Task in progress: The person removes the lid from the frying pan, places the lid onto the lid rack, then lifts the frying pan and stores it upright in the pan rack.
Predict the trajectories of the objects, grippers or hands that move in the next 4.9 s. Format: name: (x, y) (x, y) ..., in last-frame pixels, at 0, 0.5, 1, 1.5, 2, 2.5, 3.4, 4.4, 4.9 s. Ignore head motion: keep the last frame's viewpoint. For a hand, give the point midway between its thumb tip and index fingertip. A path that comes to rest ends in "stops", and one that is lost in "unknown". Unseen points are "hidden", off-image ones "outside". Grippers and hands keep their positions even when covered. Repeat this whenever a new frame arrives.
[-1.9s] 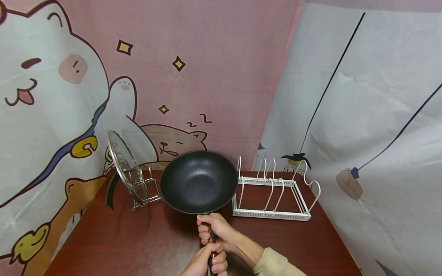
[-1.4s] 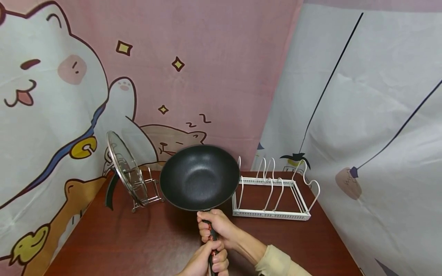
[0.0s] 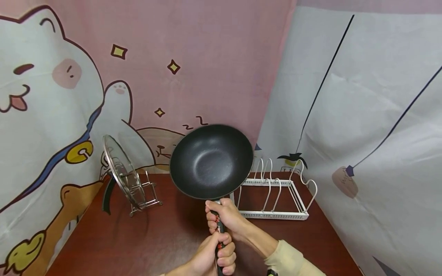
black frying pan: (211, 163) (221, 158) (228, 155) (235, 153) (244, 150) (253, 148) (267, 145) (272, 145) (270, 151)
left hand: (231, 243) (237, 245) (241, 246) (241, 246) (245, 247) (249, 247) (260, 246) (264, 243) (264, 243)
right hand: (210, 208) (218, 207) (222, 207) (226, 207) (232, 205) (238, 205) (252, 203) (260, 203) (260, 206)

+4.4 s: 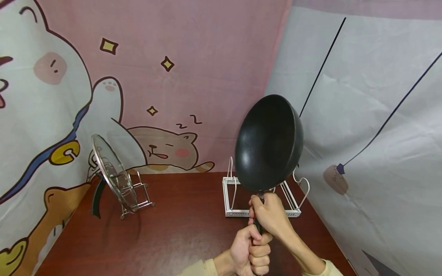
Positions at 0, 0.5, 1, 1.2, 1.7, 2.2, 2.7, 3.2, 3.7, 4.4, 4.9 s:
black frying pan: (269, 145) (266, 151) (261, 154) (260, 155) (255, 160) (253, 163) (250, 167) (248, 170) (247, 171) (246, 174) (247, 175)
left hand: (262, 243) (262, 242) (258, 244) (256, 245) (248, 246) (246, 247) (243, 248) (243, 249) (242, 250) (242, 253) (241, 255)
right hand: (256, 202) (256, 205) (254, 210) (252, 211) (247, 213) (245, 215) (243, 217) (242, 219) (240, 221) (241, 225) (240, 226)

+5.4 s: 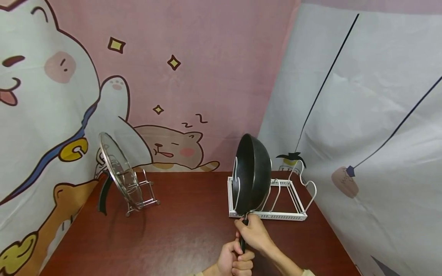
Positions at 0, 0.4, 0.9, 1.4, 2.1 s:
left hand: (244, 257) (247, 259) (253, 258) (254, 256) (254, 245)
right hand: (241, 226) (241, 225) (242, 224) (243, 224) (250, 221)

